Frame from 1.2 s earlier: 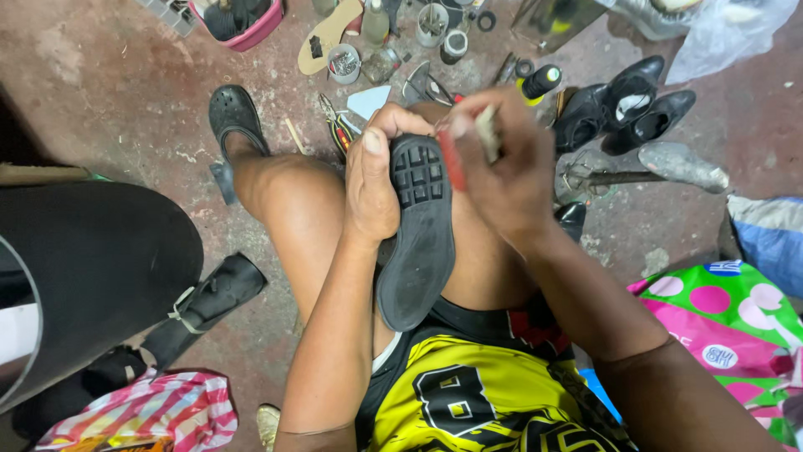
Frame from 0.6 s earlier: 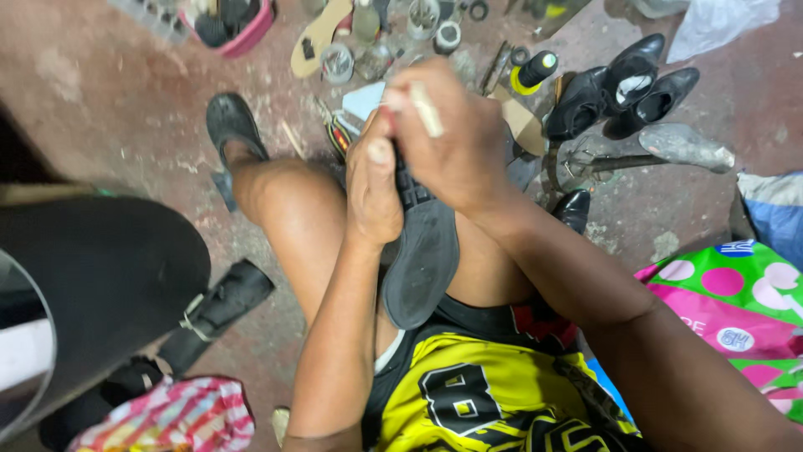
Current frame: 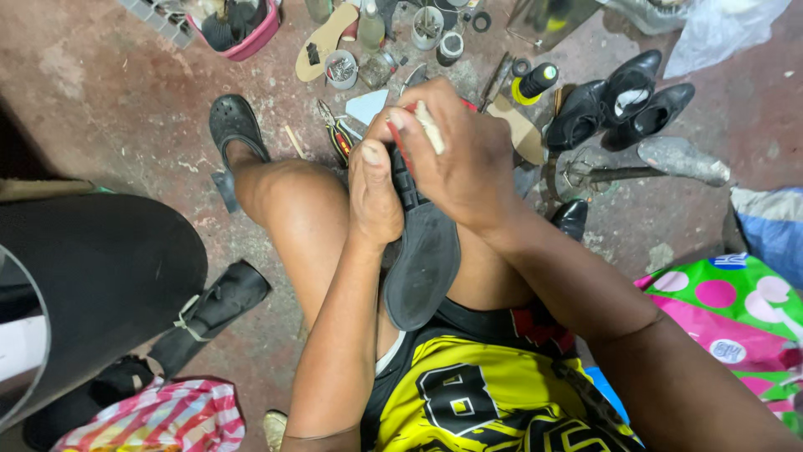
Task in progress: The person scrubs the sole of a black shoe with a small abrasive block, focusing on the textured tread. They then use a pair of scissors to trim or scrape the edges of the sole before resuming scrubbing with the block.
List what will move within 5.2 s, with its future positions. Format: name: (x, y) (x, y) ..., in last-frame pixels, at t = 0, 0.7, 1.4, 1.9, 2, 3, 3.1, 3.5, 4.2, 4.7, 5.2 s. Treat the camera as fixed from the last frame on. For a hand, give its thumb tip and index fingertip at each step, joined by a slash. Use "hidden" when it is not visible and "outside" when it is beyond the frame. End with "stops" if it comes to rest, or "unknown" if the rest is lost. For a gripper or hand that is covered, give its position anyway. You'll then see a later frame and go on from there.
black rubber shoe sole: (422, 236) (424, 242) (420, 240) (420, 233) (428, 239) (352, 233) (351, 232) (341, 231) (343, 220) (344, 215) (342, 208)
red and cream abrasive block: (417, 132) (402, 135) (417, 140) (476, 152) (496, 166) (493, 191) (487, 193) (482, 183) (475, 170) (496, 174) (465, 163)
left hand: (366, 158)/(413, 122) (370, 153)/(414, 123) (358, 159)/(419, 128) (411, 156)/(392, 131) (419, 179)/(387, 143) (454, 223)/(402, 150) (451, 221)/(408, 152) (442, 233)/(417, 153) (439, 226)/(421, 150) stops
right hand: (401, 117)/(412, 107) (388, 121)/(397, 111) (403, 117)/(411, 108) (486, 127)/(481, 129) (502, 131)/(497, 135) (472, 193)/(482, 174) (458, 191)/(471, 171) (457, 186)/(464, 170) (455, 181)/(459, 161) (474, 185)/(476, 164) (445, 172)/(454, 153)

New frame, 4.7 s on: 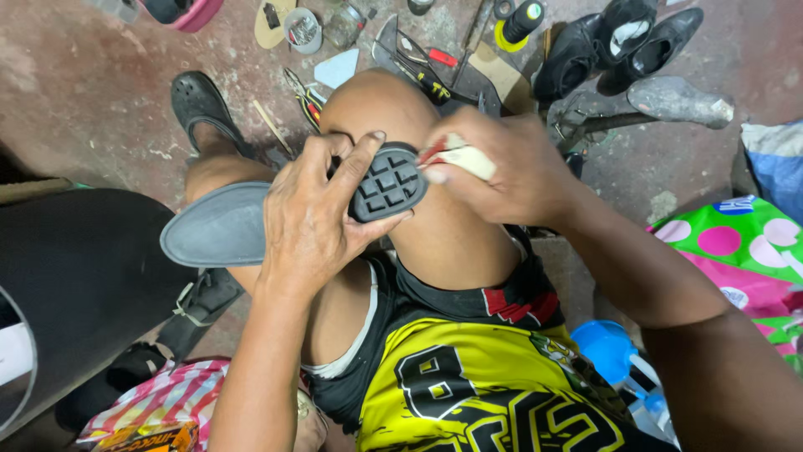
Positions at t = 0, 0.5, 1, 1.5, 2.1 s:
red and cream abrasive block: (454, 157) (423, 146) (437, 171) (438, 148) (421, 92)
right hand: (432, 171)/(433, 148) (403, 157)/(410, 135) (416, 180)/(415, 155) (415, 157)/(421, 134) (384, 100)/(396, 88)

